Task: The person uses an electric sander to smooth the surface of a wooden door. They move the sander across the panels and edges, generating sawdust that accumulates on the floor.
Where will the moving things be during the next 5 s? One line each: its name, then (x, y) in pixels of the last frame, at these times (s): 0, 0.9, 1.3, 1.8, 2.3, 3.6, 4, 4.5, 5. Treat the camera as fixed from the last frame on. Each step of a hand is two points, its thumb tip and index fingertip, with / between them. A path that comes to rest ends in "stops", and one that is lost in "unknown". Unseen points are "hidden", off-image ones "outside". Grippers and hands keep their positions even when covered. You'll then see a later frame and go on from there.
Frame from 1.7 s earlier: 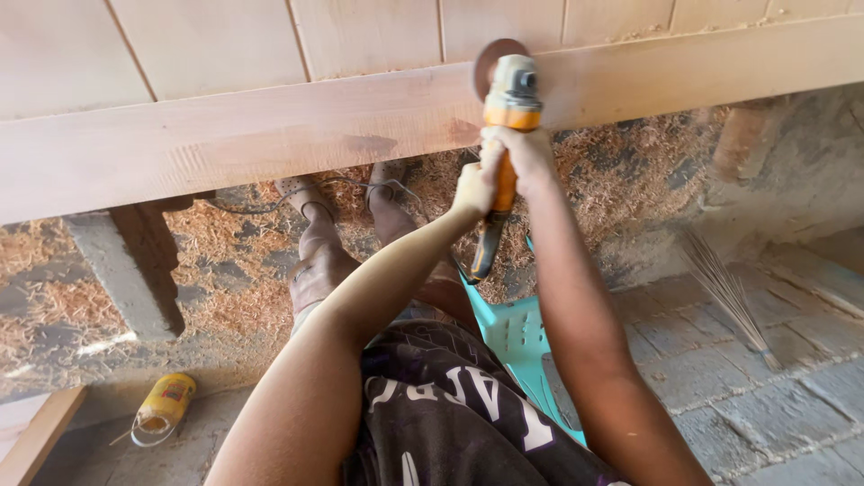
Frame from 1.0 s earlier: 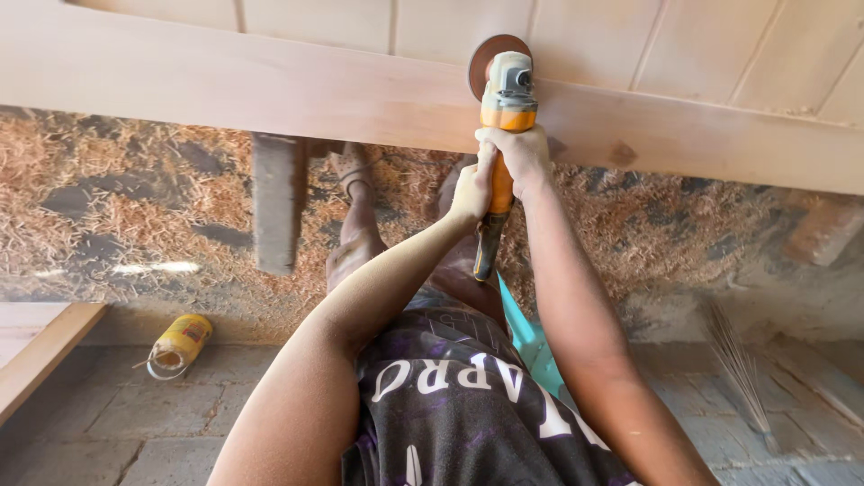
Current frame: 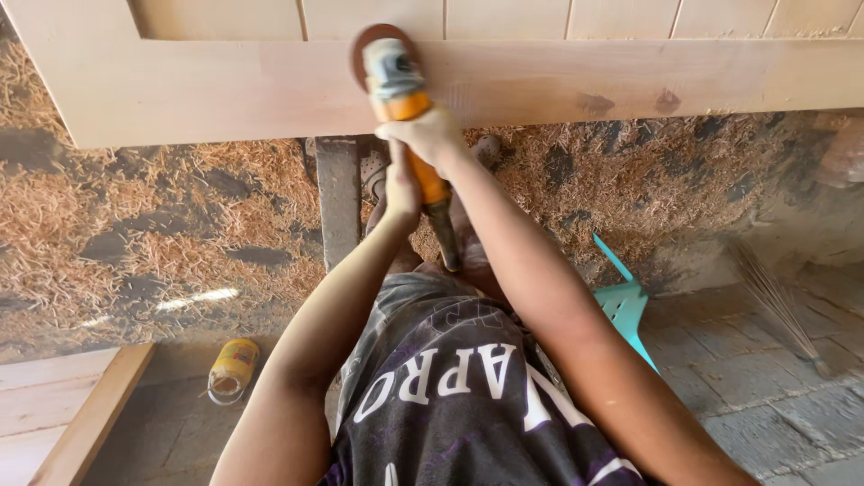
orange electric disc sander: (409, 126) (541, 117) (664, 116) (731, 132) (637, 137) (550, 149) (668, 152) (620, 155) (538, 160)
left hand: (391, 139)/(424, 148) (518, 133)/(536, 149) (644, 128)/(641, 154) (718, 140)/(690, 167) (621, 148)/(618, 176) (533, 166)/(546, 175) (649, 163)/(634, 191) (605, 166)/(599, 195) (522, 173)/(528, 192)
right hand: (384, 137)/(394, 128) (527, 123)/(530, 113) (661, 114)/(662, 105) (726, 124)/(723, 118) (625, 132)/(626, 128) (537, 162)/(541, 149) (657, 149)/(654, 143) (607, 151)/(608, 146) (520, 163)/(524, 154)

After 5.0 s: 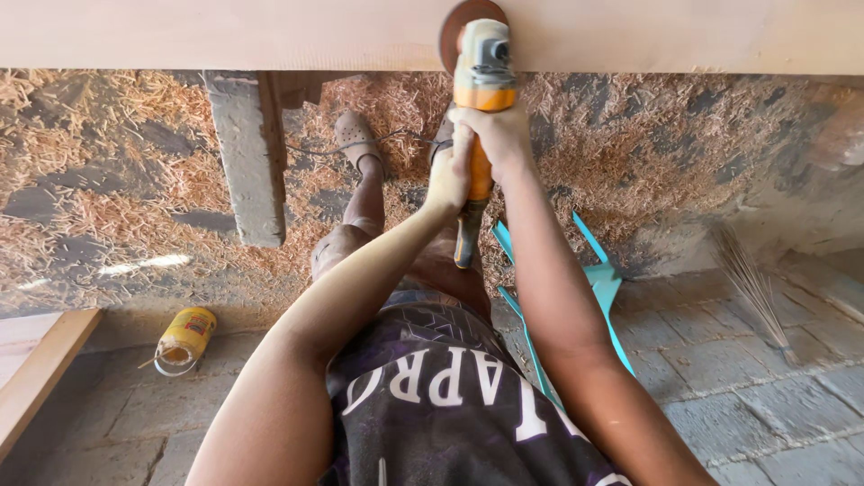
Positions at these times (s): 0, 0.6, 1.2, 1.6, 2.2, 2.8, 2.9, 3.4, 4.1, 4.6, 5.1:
orange electric disc sander: (482, 115) (466, 120) (592, 110) (424, 106) (259, 124) (399, 124) (354, 125) (278, 120) (652, 98) (729, 78) (620, 72)
left hand: (464, 131)/(476, 155) (448, 142)/(464, 141) (572, 123)/(577, 155) (408, 125)/(442, 145) (243, 147)/(299, 141) (376, 136)/(407, 170) (334, 140)/(374, 162) (259, 147)/(305, 131) (622, 110)/(626, 122) (802, 184)/(769, 176) outside
right hand: (454, 116)/(461, 106) (447, 137)/(453, 119) (577, 104)/(579, 97) (395, 110)/(406, 95) (218, 143)/(232, 127) (356, 123)/(366, 113) (315, 130)/(329, 118) (247, 141)/(267, 124) (645, 101)/(651, 84) (712, 74)/(711, 62) (601, 81)/(603, 68)

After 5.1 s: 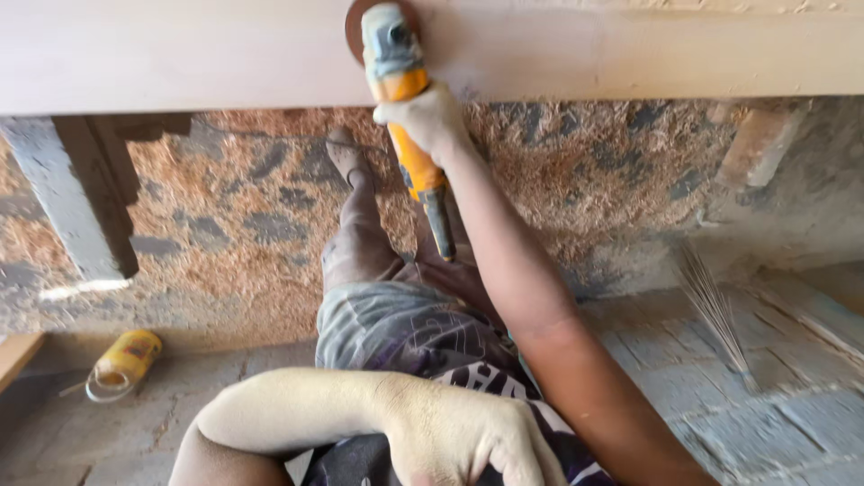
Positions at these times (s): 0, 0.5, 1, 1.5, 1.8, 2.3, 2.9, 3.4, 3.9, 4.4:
orange electric disc sander: (405, 107) (527, 106) (544, 100) (400, 85) (358, 94) (505, 101) (623, 80) (480, 70) (271, 90) (500, 129)
left hand: outside (560, 225)/(558, 220) (530, 110)/(543, 142) (381, 104)/(418, 131) (345, 123)/(378, 118) (484, 119)/(508, 136) (605, 94)/(597, 133) (462, 92)/(492, 116) (257, 124)/(306, 119) (478, 146)/(493, 167)
right hand: (382, 118)/(389, 103) (506, 106)/(510, 98) (526, 94)/(527, 86) (364, 92)/(372, 80) (333, 114)/(344, 98) (488, 106)/(492, 95) (607, 72)/(607, 67) (456, 73)/(463, 65) (250, 115)/(261, 101) (475, 135)/(477, 119)

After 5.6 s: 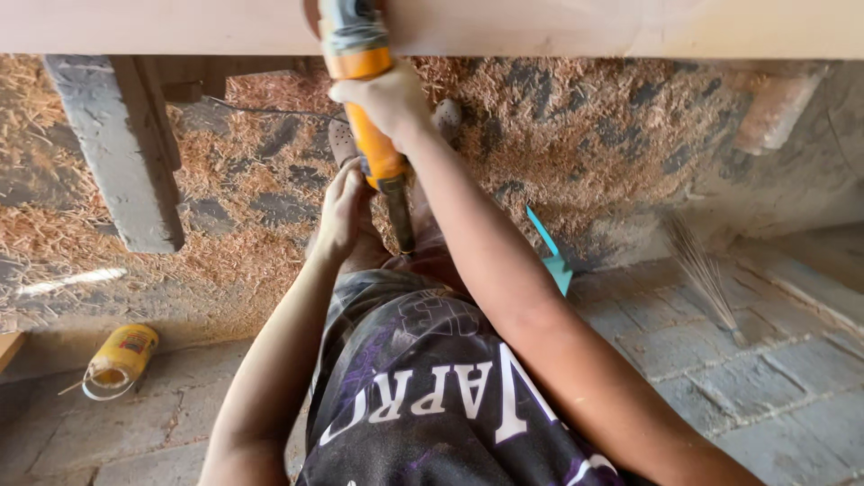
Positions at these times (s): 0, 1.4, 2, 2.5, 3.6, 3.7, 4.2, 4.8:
orange electric disc sander: (366, 89) (494, 97) (286, 39) (374, 82) (682, 103) (665, 101) (580, 101) (439, 101)
left hand: (356, 169)/(360, 153) (464, 107)/(494, 129) (263, 73)/(316, 67) (356, 117)/(389, 104) (663, 108)/(661, 142) (641, 109)/(645, 141) (550, 114)/(569, 134) (421, 133)/(447, 124)
right hand: (336, 98)/(346, 81) (466, 98)/(475, 86) (271, 56)/(295, 35) (369, 104)/(384, 82) (670, 100)/(677, 87) (650, 98)/(658, 89) (566, 104)/(575, 96) (430, 123)/(442, 98)

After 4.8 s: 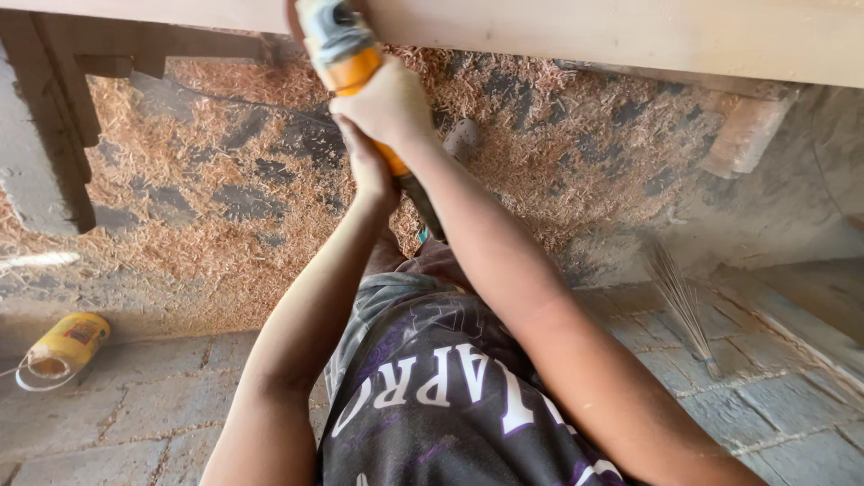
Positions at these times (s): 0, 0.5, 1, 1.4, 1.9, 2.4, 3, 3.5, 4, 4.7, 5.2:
orange electric disc sander: (359, 89) (531, 111) (469, 78) (652, 81) (801, 83) (712, 44) (554, 34) (589, 58) (604, 43) (782, 80) (678, 68)
left hand: (339, 122)/(380, 117) (505, 117)/(522, 152) (447, 112)/(474, 109) (625, 98)/(627, 116) (783, 83)/(743, 123) (683, 60)/(685, 93) (527, 59)/(546, 71) (557, 73)/(566, 90) (577, 66)/(590, 76) (761, 85)/(737, 127) (644, 82)/(649, 113)
right hand: (342, 110)/(358, 84) (505, 110)/(514, 98) (467, 98)/(485, 80) (652, 89)/(660, 77) (789, 71)/(798, 62) (703, 45)/(706, 39) (547, 47)/(554, 28) (580, 59)/(588, 53) (601, 58)/(609, 44) (771, 72)/(782, 60) (673, 67)/(679, 63)

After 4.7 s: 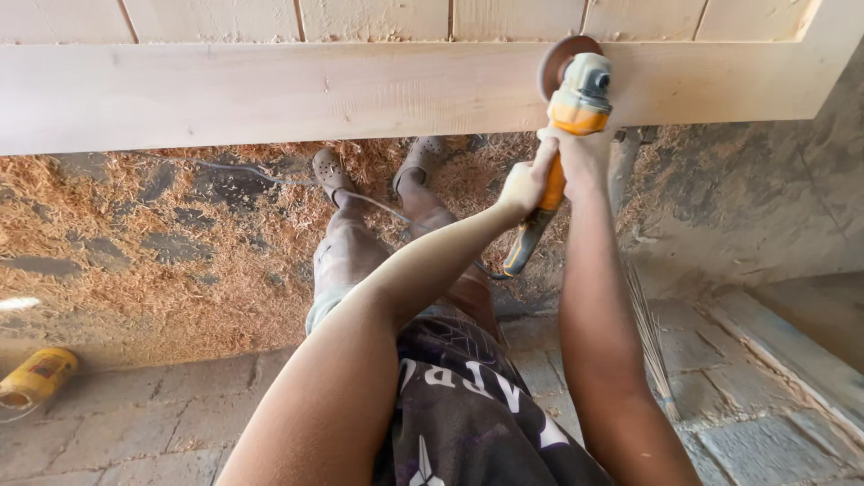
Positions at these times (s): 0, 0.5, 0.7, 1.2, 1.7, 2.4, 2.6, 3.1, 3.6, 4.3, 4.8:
orange electric disc sander: (568, 135) (424, 138) (378, 141) (290, 156) (469, 175) (589, 167) (546, 163) (458, 179) (325, 177) (502, 169) (323, 167)
left hand: (546, 142)/(552, 180) (402, 152)/(440, 175) (358, 158)/(403, 173) (283, 189)/(332, 178) (450, 190)/(472, 196) (568, 174)/(571, 204) (526, 175)/(537, 205) (441, 191)/(467, 216) (307, 204)/(353, 194) (482, 176)/(500, 204) (305, 193)/(352, 181)
right hand: (541, 132)/(556, 117) (390, 146)/(405, 139) (339, 154)/(355, 144) (271, 183)/(291, 155) (445, 187)/(457, 174) (567, 165)/(585, 147) (521, 166)/(532, 153) (425, 186)/(437, 174) (297, 203)/(312, 179) (472, 166)/(484, 154) (293, 194)/(304, 175)

